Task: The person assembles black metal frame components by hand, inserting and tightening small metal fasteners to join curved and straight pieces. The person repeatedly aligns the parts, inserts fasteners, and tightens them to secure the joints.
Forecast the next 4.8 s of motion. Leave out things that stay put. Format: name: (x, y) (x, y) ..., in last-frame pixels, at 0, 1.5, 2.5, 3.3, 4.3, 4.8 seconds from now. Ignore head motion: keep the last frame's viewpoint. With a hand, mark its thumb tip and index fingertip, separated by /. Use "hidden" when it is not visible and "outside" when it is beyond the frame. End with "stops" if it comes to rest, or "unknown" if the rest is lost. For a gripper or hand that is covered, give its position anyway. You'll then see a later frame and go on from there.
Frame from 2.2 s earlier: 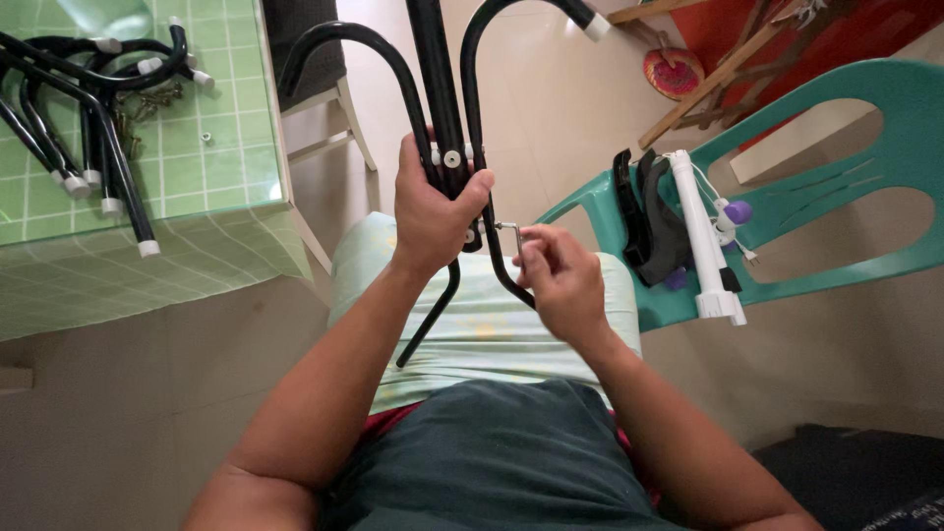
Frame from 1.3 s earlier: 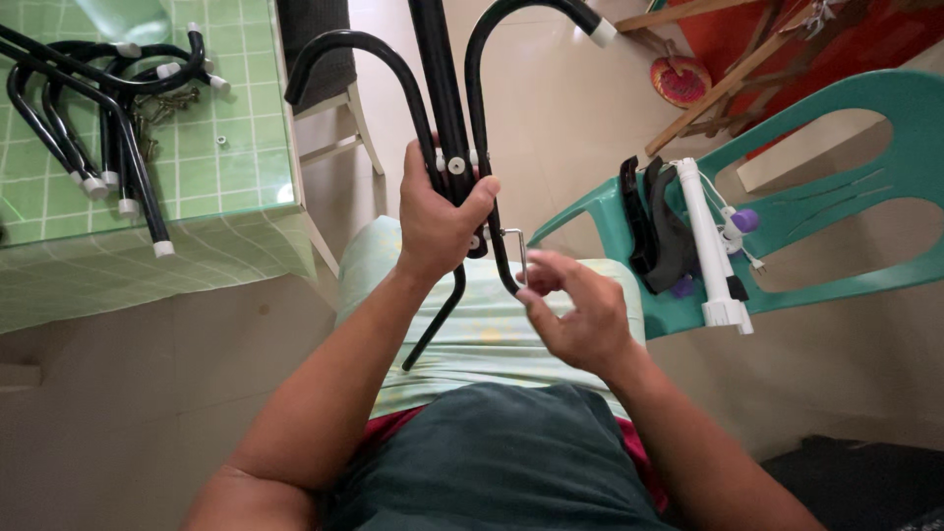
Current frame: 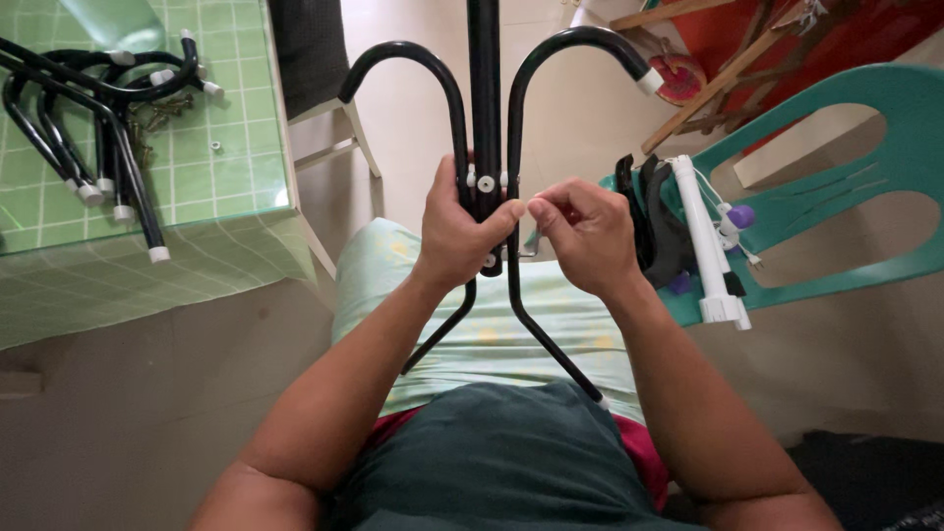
black metal pole with attached hooks: (485, 150) (467, 141) outside outside (261, 115) (260, 119)
long black hook with white caps: (97, 108) (97, 108) (97, 108) (142, 94) (343, 184) (345, 187)
small silver hex key: (534, 239) (514, 256) hidden hidden hidden hidden
left hand: (521, 204)/(490, 173) (500, 198)/(477, 168) outside (22, 337)/outside (385, 193)/(311, 113) (380, 195)/(315, 127)
right hand: (530, 204)/(536, 205) (519, 258)/(519, 251) (142, 167)/(183, 128) (199, 128)/(176, 124) (440, 282)/(413, 268) (451, 284)/(425, 271)

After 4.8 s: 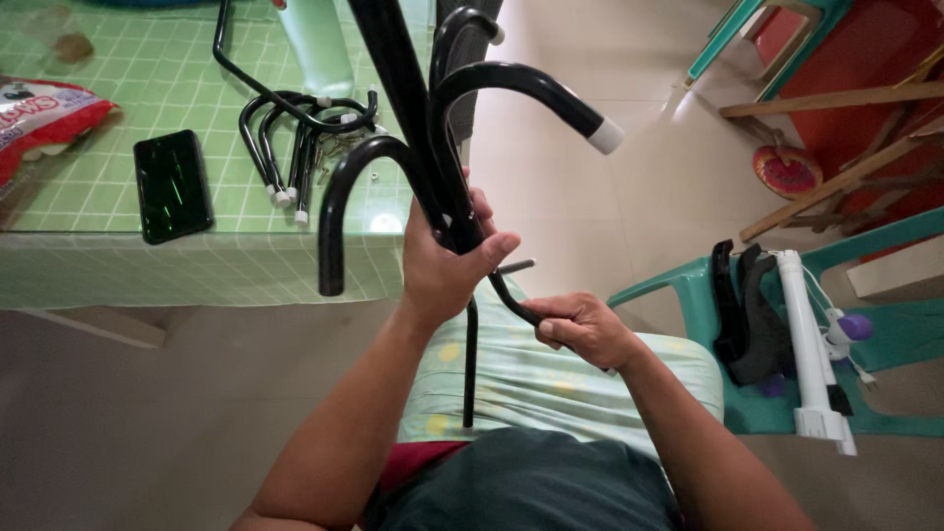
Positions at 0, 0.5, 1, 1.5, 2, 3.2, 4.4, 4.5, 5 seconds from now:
black metal pole with attached hooks: (431, 170) (418, 168) (387, 179) (280, 195) (226, 216) (299, 195) (345, 190) (349, 189) (329, 189)
long black hook with white caps: (470, 229) (466, 228) (441, 232) (353, 242) (311, 262) (356, 242) (386, 234) (391, 238) (379, 237)
small metal screw: hidden hidden hidden hidden hidden (343, 226) (376, 235) (382, 232) (371, 223)
left hand: (511, 241)/(466, 180) (496, 226)/(468, 201) (465, 229)/(430, 187) (371, 234)/(332, 203) (327, 251)/(289, 227) (366, 244)/(320, 211) (400, 245)/(384, 239) (408, 243)/(394, 252) (397, 240)/(348, 204)
right hand: (539, 326)/(515, 311) (535, 326)/(509, 311) (525, 326)/(495, 310) (461, 245)/(461, 235) (322, 188)/(313, 176) (346, 220)/(354, 218) (380, 229)/(395, 228) (385, 220)/(403, 228) (378, 234)/(392, 212)

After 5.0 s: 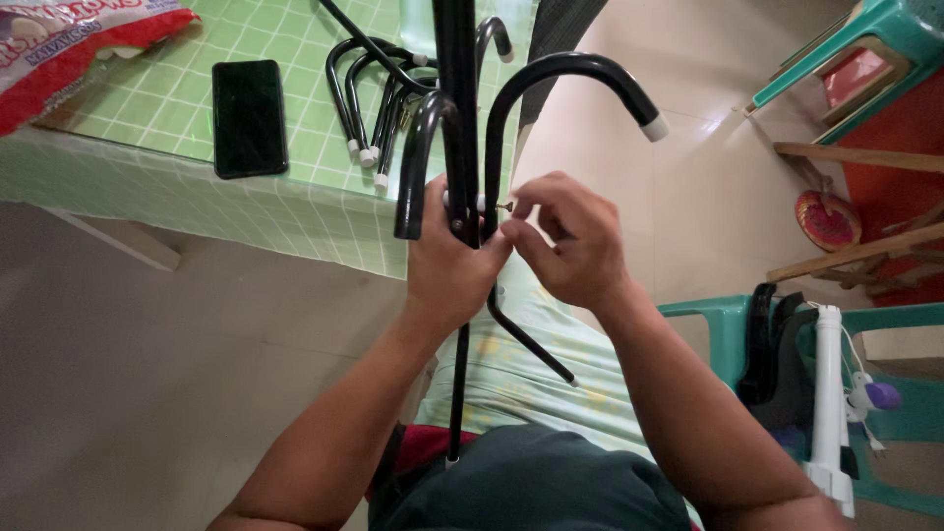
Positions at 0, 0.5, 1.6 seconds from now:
black metal pole with attached hooks: (460, 159) (346, 164) (378, 149)
long black hook with white caps: (490, 218) (402, 217) (432, 205)
small metal screw: (504, 205) (408, 199) (436, 183)
left hand: (515, 227)/(473, 179) (429, 219)/(398, 195) (459, 205)/(431, 180)
right hand: (513, 219)/(526, 198) (447, 134)/(450, 120) (476, 127)/(478, 123)

